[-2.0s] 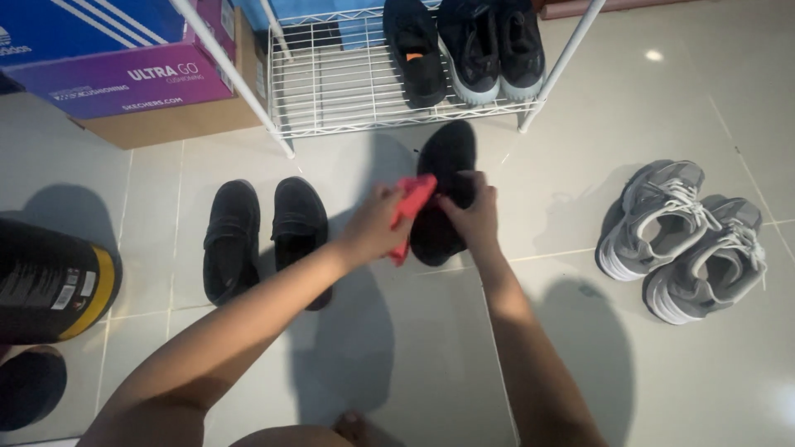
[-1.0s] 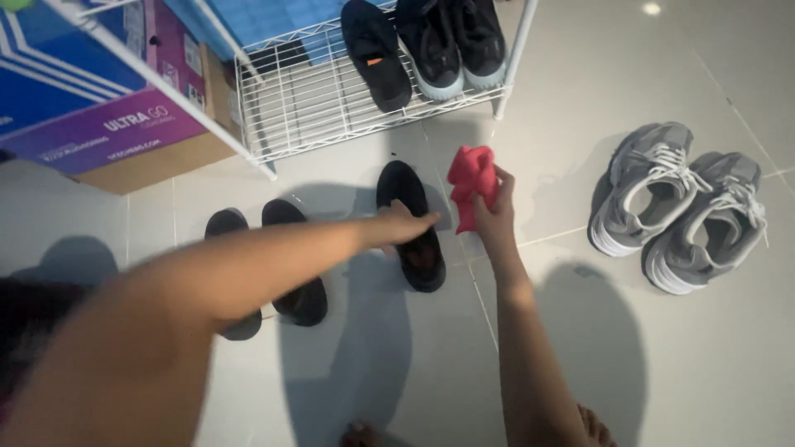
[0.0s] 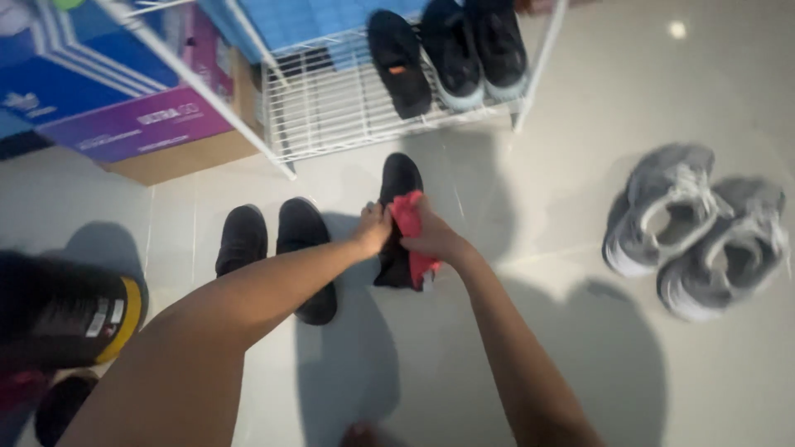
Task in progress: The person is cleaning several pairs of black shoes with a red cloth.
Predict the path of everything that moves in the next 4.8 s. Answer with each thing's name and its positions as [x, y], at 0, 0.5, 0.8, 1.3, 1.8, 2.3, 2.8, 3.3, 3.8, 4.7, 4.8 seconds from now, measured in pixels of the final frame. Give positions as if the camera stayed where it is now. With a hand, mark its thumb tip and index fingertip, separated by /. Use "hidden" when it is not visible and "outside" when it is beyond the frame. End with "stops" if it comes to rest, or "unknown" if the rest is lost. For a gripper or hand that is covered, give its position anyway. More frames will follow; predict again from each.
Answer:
red cloth: [412, 231] [414, 207] [417, 185] [417, 160] [423, 158] [425, 232] [420, 216] [425, 156] [406, 188] [375, 155] [401, 172]
black sneaker with orange insole: [399, 221] [403, 231] [409, 242] [407, 217] [417, 235] [402, 228] [402, 222] [427, 247] [421, 252] [399, 248] [401, 249]
left hand: [387, 227]/[390, 208] [397, 221]/[390, 211] [401, 233]/[394, 225] [402, 194]/[388, 198] [412, 209]/[400, 219] [400, 210]/[388, 218] [396, 204]/[388, 215] [425, 210]/[412, 202] [399, 167]/[397, 165] [367, 188]/[381, 156] [376, 188]/[394, 156]
right hand: [407, 238]/[415, 194] [420, 241]/[411, 205] [423, 214]/[422, 183] [418, 195]/[419, 158] [423, 189]/[426, 151] [424, 255]/[418, 216] [417, 241]/[412, 210] [422, 177]/[426, 143] [415, 203]/[421, 167] [431, 256]/[405, 222] [432, 249]/[413, 214]

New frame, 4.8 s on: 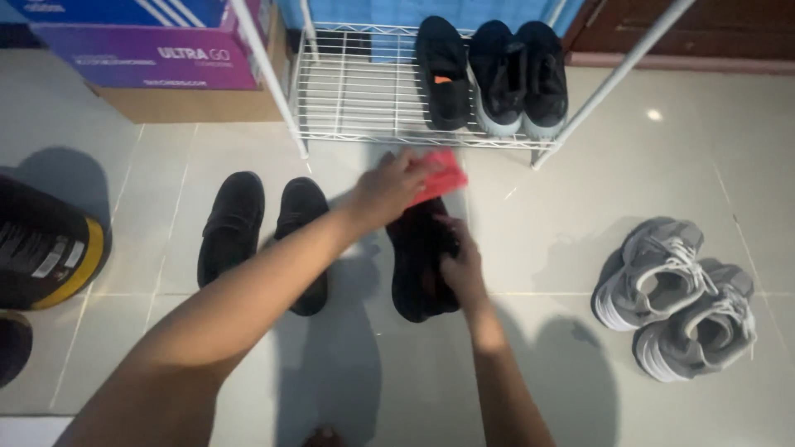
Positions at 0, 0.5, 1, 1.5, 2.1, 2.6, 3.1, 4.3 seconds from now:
red cloth: [436, 175] [418, 203] [434, 191] [409, 201] [489, 219] [436, 181] [443, 204] [513, 153]
black sneaker with orange insole: [420, 251] [432, 257] [442, 234] [441, 254] [435, 253] [422, 245] [421, 221] [420, 175]
left hand: [407, 185]/[433, 158] [415, 214]/[419, 182] [430, 212]/[441, 179] [411, 197]/[404, 172] [451, 288]/[454, 232] [414, 249]/[435, 229] [409, 211]/[423, 188] [383, 171]/[391, 163]
right hand: [449, 256]/[439, 218] [458, 254]/[450, 221] [464, 230]/[468, 206] [433, 226]/[455, 210] [495, 233]/[513, 219] [451, 208]/[444, 177] [445, 221]/[448, 188] [513, 184]/[546, 139]

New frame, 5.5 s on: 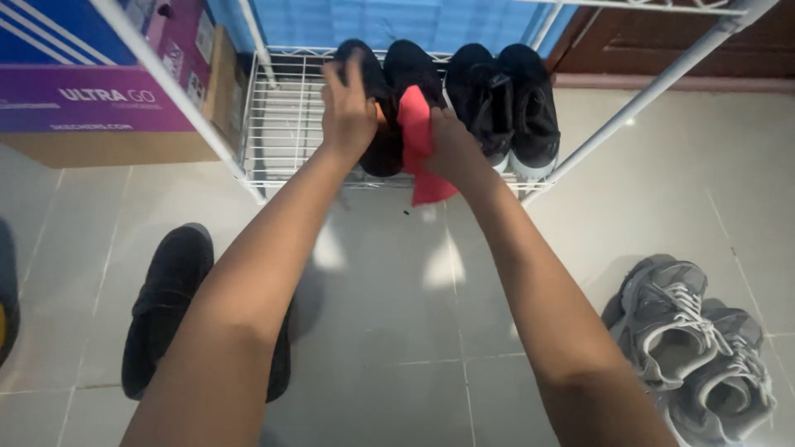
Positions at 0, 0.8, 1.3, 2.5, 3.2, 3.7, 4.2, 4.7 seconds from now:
red cloth: [420, 143] [405, 136] [412, 158] [390, 279] [362, 247] [365, 236] [378, 249] [369, 244]
black loafer: [278, 348] [278, 348] [278, 348] [324, 326] [358, 329] [363, 313] [361, 318] [368, 319]
black sneaker with orange insole: [415, 82] [425, 83] [426, 115] stops
left hand: [370, 101]/[366, 59] [359, 107]/[353, 83] [336, 123]/[320, 100] [332, 293]/[343, 279] [356, 243]/[347, 214] [373, 259]/[378, 241] [378, 262]/[373, 261] [371, 262]/[376, 257]
right hand: [419, 165]/[428, 125] [423, 152]/[421, 118] [416, 173]/[428, 135] [392, 278]/[404, 250] [390, 265]/[376, 244] [379, 319]/[391, 271] [379, 303]/[389, 273] [385, 301]/[395, 277]

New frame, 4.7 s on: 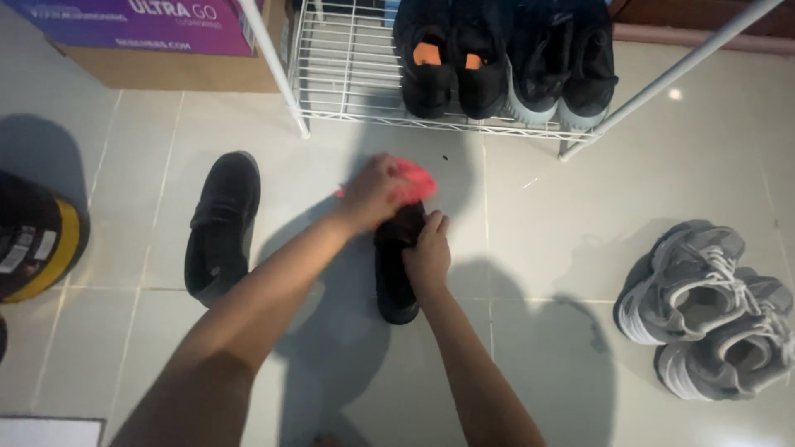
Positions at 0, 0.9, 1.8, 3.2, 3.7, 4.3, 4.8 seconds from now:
red cloth: [407, 181] [418, 206] [440, 271] [417, 199] [365, 174] [468, 220] [474, 270]
black loafer: [400, 255] [399, 255] [402, 253] [393, 257] [401, 254] [450, 253] [453, 239]
left hand: [408, 200]/[413, 196] [405, 215]/[424, 218] [388, 241]/[399, 202] [407, 218]/[425, 202] [361, 179]/[366, 162] [455, 235]/[470, 197] [471, 293]/[495, 256]
right hand: [415, 242]/[428, 219] [419, 237]/[432, 218] [434, 248]/[446, 225] [405, 253]/[415, 220] [427, 241]/[428, 218] [477, 229]/[475, 210] [491, 220]/[473, 206]

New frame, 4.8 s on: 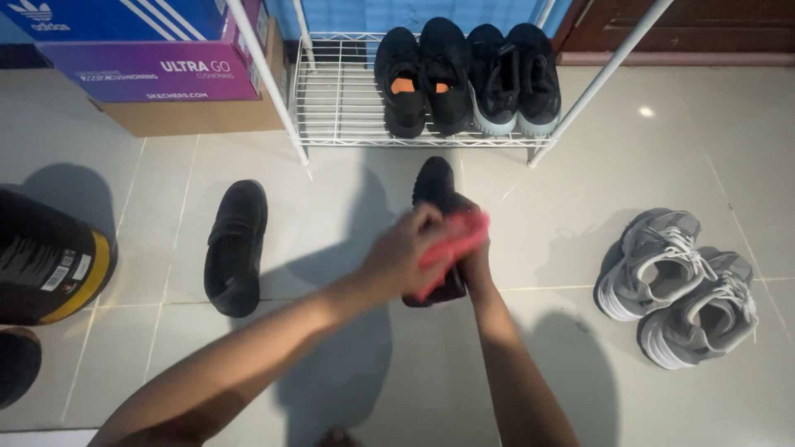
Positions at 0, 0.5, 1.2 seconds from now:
red cloth: [450, 246] [422, 194] [393, 187]
black loafer: [435, 230] [425, 248] [400, 253]
left hand: [450, 266]/[466, 231] [411, 215]/[423, 179] [391, 198]/[397, 174]
right hand: [468, 215]/[452, 205] [452, 227]/[442, 197] [417, 245]/[420, 216]

